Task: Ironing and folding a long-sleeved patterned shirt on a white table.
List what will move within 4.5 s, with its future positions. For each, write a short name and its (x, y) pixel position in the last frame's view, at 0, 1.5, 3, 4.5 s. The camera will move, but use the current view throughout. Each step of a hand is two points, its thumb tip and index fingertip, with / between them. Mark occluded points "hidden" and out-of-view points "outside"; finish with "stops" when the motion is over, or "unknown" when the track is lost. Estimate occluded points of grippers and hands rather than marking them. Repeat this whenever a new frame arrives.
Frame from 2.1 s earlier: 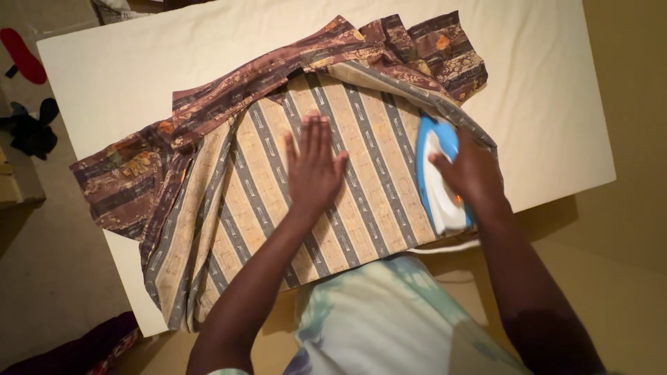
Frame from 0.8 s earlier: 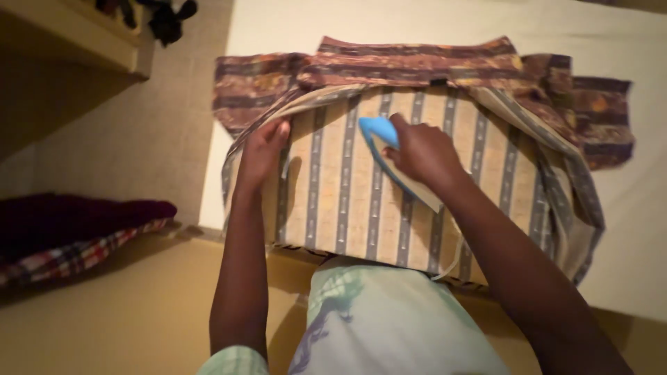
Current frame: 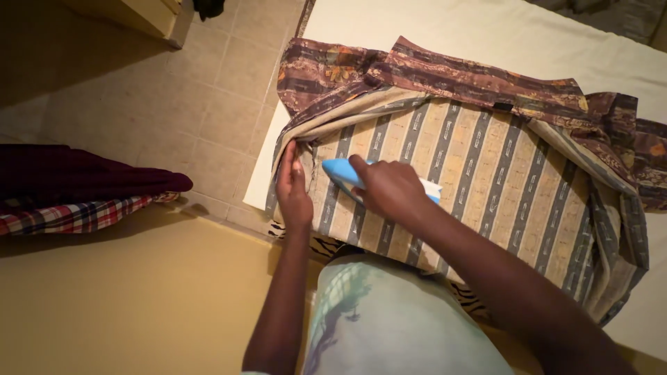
blue and white iron: (377, 185) (514, 177) outside outside
brown patterned shirt with striped lining: (459, 172) (449, 168) (470, 179) (461, 187)
left hand: (297, 161)/(293, 141) (430, 116)/(411, 106) (483, 249)/(478, 211) (294, 201)/(287, 201)
right hand: (354, 191)/(356, 165) (512, 156)/(540, 140) outside (578, 265)/(583, 271)

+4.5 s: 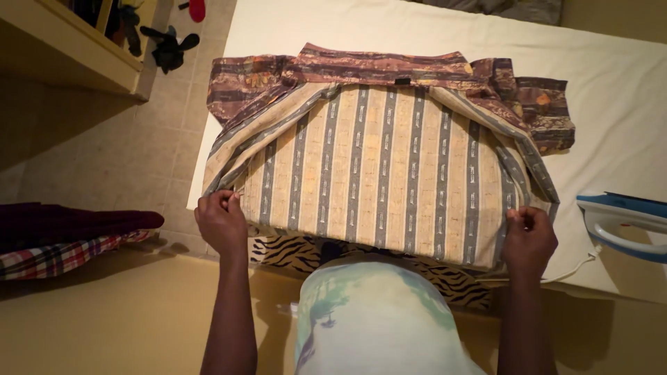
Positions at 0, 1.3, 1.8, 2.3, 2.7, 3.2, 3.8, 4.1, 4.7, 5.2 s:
brown patterned shirt with striped lining: (386, 156) (387, 148) (385, 138) (380, 139) (380, 134) (382, 134) (376, 139) (379, 138) (370, 138) (372, 140)
left hand: (237, 196)/(230, 196) (363, 145)/(361, 129) (364, 79)/(361, 66) (377, 110)/(381, 103) (420, 121)/(445, 95) (453, 104)/(452, 73) (411, 113)/(432, 92) (388, 107)/(395, 84) (415, 81)/(427, 69) (469, 170)/(477, 147)
right hand: (510, 210)/(517, 216) (456, 179)/(453, 176) (431, 116)/(447, 87) (440, 89)/(441, 71) (439, 141)/(444, 126) (436, 135)/(473, 116) (443, 97)/(445, 110) (429, 116)/(450, 93) (457, 102)/(453, 98) (554, 221)/(550, 216)

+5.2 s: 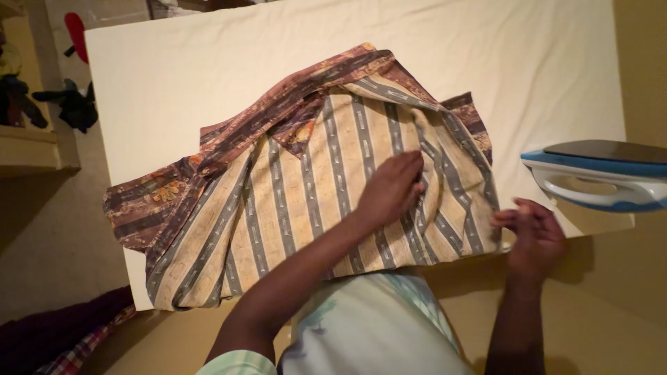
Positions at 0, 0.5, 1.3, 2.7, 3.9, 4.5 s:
brown patterned shirt with striped lining: (313, 185) (310, 186) (316, 198) (323, 184) (316, 157) (324, 182)
left hand: (422, 183)/(422, 157) (425, 198)/(418, 172) (449, 152)/(444, 153) (381, 98)/(384, 82) (354, 81)/(358, 61) (434, 196)/(435, 166)
right hand: (518, 209)/(513, 202) (453, 234)/(501, 219) (495, 180)/(485, 188) (389, 163)/(413, 129) (367, 94)/(385, 70) (565, 226)/(574, 227)

